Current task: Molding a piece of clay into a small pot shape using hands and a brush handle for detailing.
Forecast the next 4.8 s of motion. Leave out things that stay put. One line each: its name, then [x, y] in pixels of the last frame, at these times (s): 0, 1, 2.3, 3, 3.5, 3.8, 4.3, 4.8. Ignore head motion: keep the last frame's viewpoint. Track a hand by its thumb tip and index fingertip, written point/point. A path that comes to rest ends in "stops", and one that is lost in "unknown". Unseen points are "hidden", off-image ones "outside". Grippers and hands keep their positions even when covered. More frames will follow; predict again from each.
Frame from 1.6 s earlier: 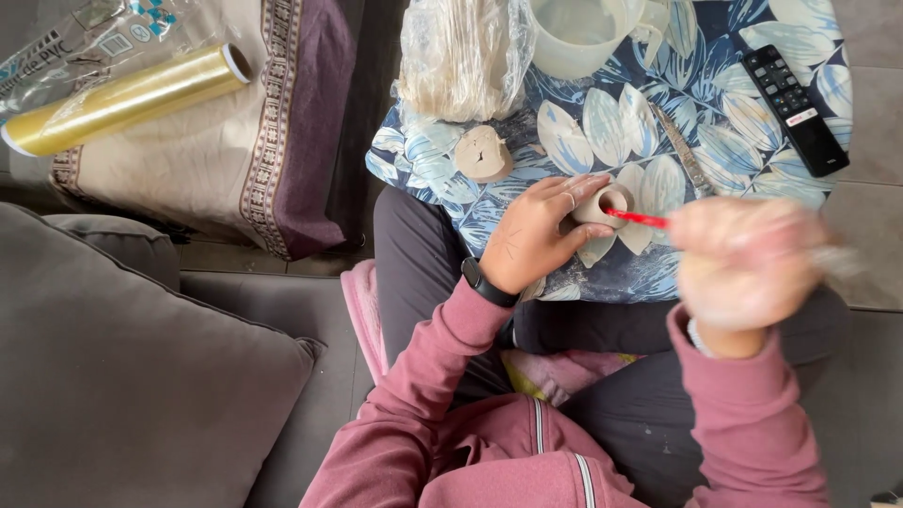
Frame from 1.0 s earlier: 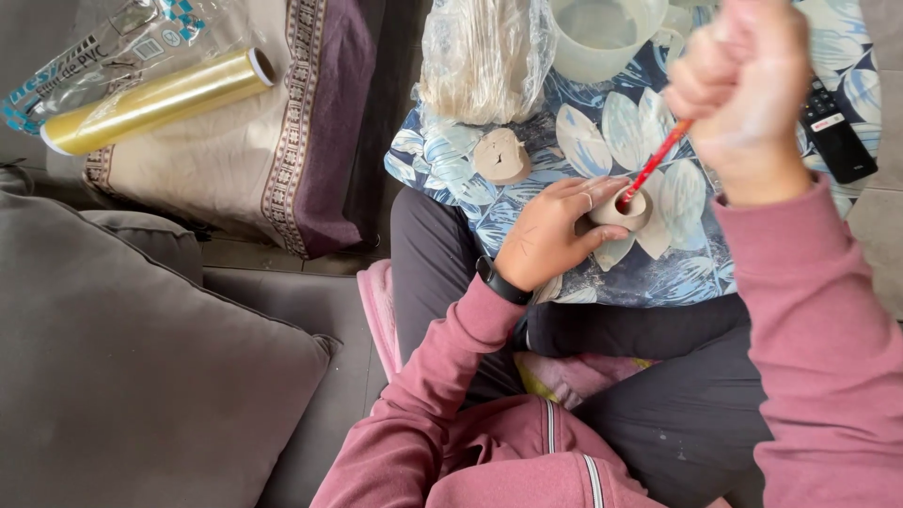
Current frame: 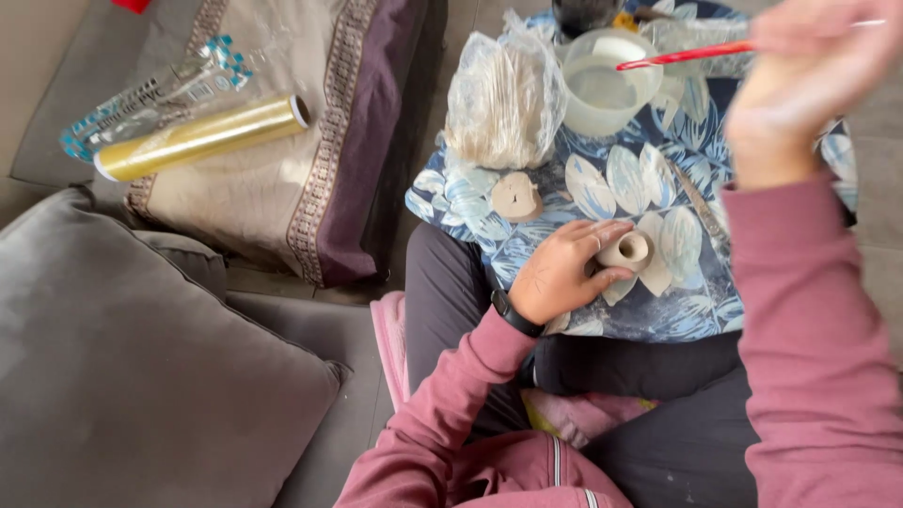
small clay pot: [625, 250] [629, 243] [628, 245] [626, 244] [636, 236] [635, 232] [630, 229] [623, 239]
red-handled paintbrush: [748, 47] [746, 90] [778, 188] [717, 264] [683, 185] [692, 273] [711, 190] [721, 257]
left hand: [627, 278]/[629, 223] [632, 269]/[634, 210] [631, 273]/[635, 223] [639, 290]/[636, 216] [649, 245]/[645, 217] [649, 247]/[647, 227] [646, 247]/[644, 218] [617, 274]/[609, 199]
right hand: [877, 17]/[832, 48] [790, 87]/[787, 85] [854, 137]/[826, 150] [735, 270]/[712, 277] [720, 120]/[737, 176] [725, 254]/[704, 290] [768, 120]/[776, 173] [779, 231]/[768, 276]

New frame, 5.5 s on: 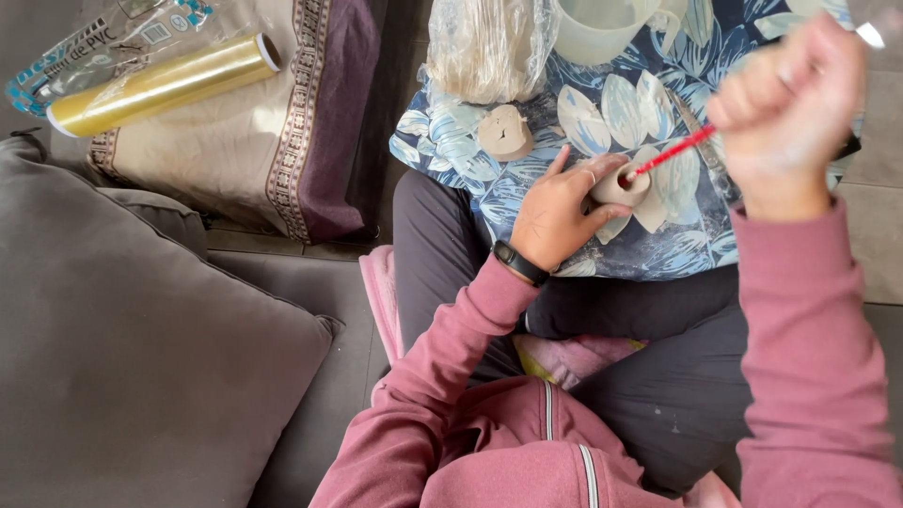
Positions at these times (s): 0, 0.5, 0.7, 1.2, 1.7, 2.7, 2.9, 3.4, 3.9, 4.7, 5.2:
small clay pot: [622, 183] [619, 203] [613, 179] [630, 205] [597, 194] [580, 187] [581, 185] [583, 190] [583, 190] [592, 194] [603, 196]
red-handled paintbrush: [727, 121] [824, 222] [835, 225] [746, 260] outside [674, 77] stops
left hand: [625, 218]/[620, 159] [612, 228]/[634, 171] [613, 208]/[608, 155] [595, 214]/[661, 178] [603, 223]/[607, 158] [598, 209]/[584, 149] [597, 208]/[585, 148] [595, 226]/[586, 140] [596, 230]/[585, 144] [604, 225]/[591, 153] [609, 225]/[595, 151]
right hand: [823, 29]/[810, 95] [902, 238]/[869, 247] outside/[888, 267] [655, 271]/[655, 218] outside [607, 7]/outside outside outside/[592, 5] [623, 209]/[595, 179] [600, 217]/[597, 199] [588, 233]/[604, 202]

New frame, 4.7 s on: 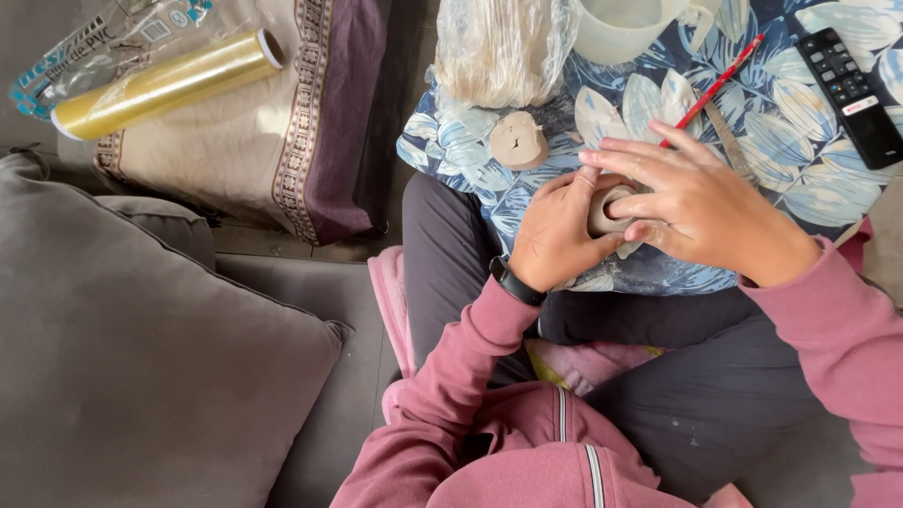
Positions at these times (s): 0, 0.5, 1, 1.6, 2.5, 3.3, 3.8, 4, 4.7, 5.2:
small clay pot: [612, 210] [623, 211] [624, 215] [623, 220] [618, 220] [622, 215] [627, 213] [630, 215] [640, 212] [646, 216]
left hand: [625, 242]/[613, 167] [630, 242]/[617, 164] [628, 247]/[629, 182] [630, 245]/[621, 211] [616, 254]/[620, 157] [613, 250]/[628, 163] [617, 250]/[643, 178] [621, 252]/[649, 183] [637, 233]/[632, 207] [633, 237]/[626, 221]
right hand: [623, 243]/[618, 219] [609, 256]/[626, 222] [642, 243]/[627, 223] [634, 237]/[630, 233] [667, 236]/[636, 216] [652, 234]/[643, 217] [647, 246]/[645, 221] [642, 226]/[641, 219] [655, 230]/[646, 210] [673, 250]/[659, 225]

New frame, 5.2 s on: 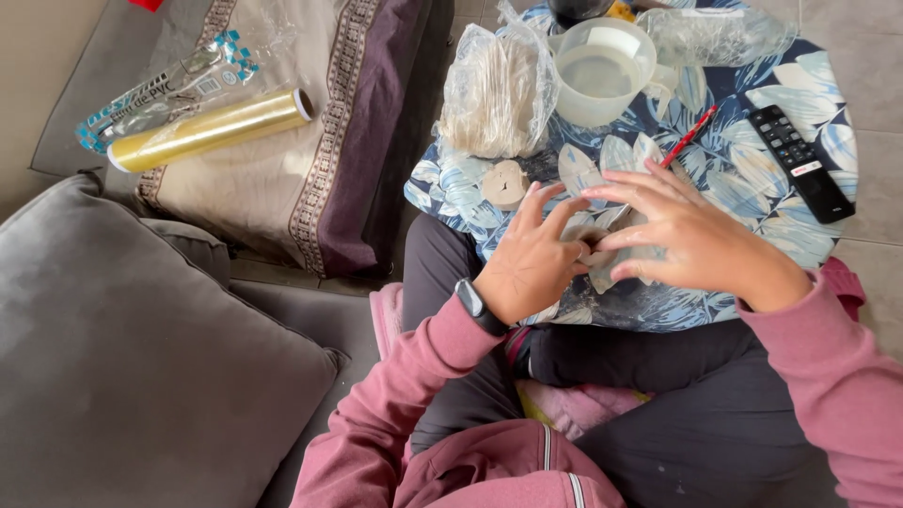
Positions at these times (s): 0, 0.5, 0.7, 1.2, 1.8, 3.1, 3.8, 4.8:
small clay pot: [593, 248] [611, 225] [592, 229] [589, 239] [591, 240] [585, 251] stops
left hand: [584, 267]/[578, 254] [600, 239]/[599, 208] [580, 232]/[578, 219] [573, 258]/[578, 240] [571, 228]/[585, 221] [554, 274]/[575, 247] [570, 264]/[575, 249] [553, 274]/[568, 252]
right hand: [615, 277]/[604, 256] [603, 250]/[609, 226] [589, 249]/[600, 227] [575, 258]/[595, 249] [582, 263]/[594, 253] [575, 272]/[592, 250] [576, 278]/[594, 259] [574, 278]/[591, 264]

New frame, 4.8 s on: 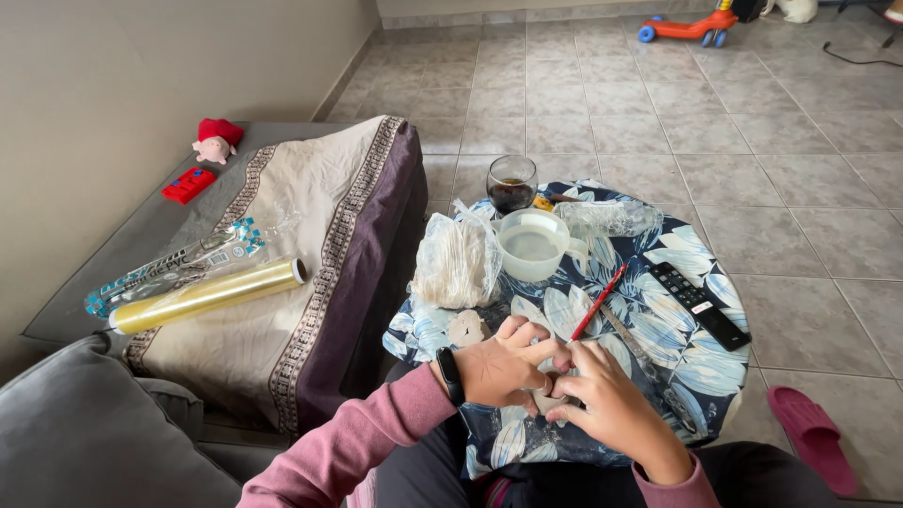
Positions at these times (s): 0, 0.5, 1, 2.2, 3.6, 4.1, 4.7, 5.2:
small clay pot: [550, 394] [551, 387] [557, 379] [555, 376] [547, 380] [546, 379] [547, 382] [552, 390]
left hand: [527, 414]/[537, 392] [535, 421]/[533, 382] [554, 410]/[542, 388] [565, 402]/[553, 316] [551, 413]/[530, 325] [549, 412]/[525, 324] [549, 417]/[536, 331] [542, 422]/[562, 373]
right hand: [546, 418]/[560, 403] [550, 414]/[561, 391] [548, 398]/[565, 393] [542, 422]/[538, 370] [556, 416]/[544, 360] [549, 406]/[548, 371] [543, 407]/[543, 380] [532, 405]/[550, 389]

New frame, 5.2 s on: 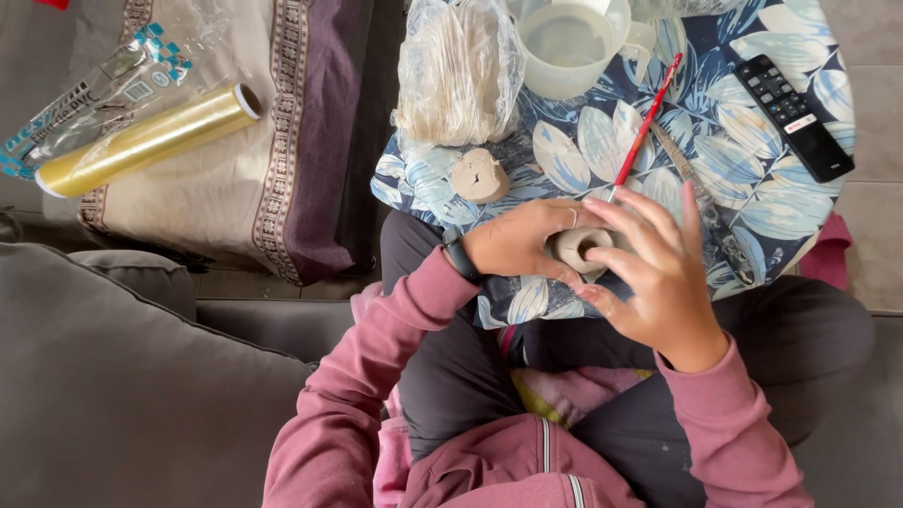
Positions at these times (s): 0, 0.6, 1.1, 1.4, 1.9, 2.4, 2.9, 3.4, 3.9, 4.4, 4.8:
left hand: [570, 287]/[602, 229] [575, 280]/[592, 242] [571, 291]/[582, 160] [585, 299]/[567, 201] [599, 289]/[579, 210] [593, 285]/[567, 203] [592, 283]/[549, 194] [595, 279]/[542, 191] [582, 276]/[537, 181] [582, 275]/[540, 190] [582, 275]/[557, 191]
right hand: [566, 289]/[588, 259] [601, 264]/[593, 244] [618, 249]/[626, 219] [595, 238]/[631, 217] [603, 232]/[627, 222] [628, 228]/[654, 226] [599, 220]/[607, 219] [607, 210]/[617, 220] [606, 226]/[629, 227] [594, 232]/[636, 238] [600, 239]/[624, 247]

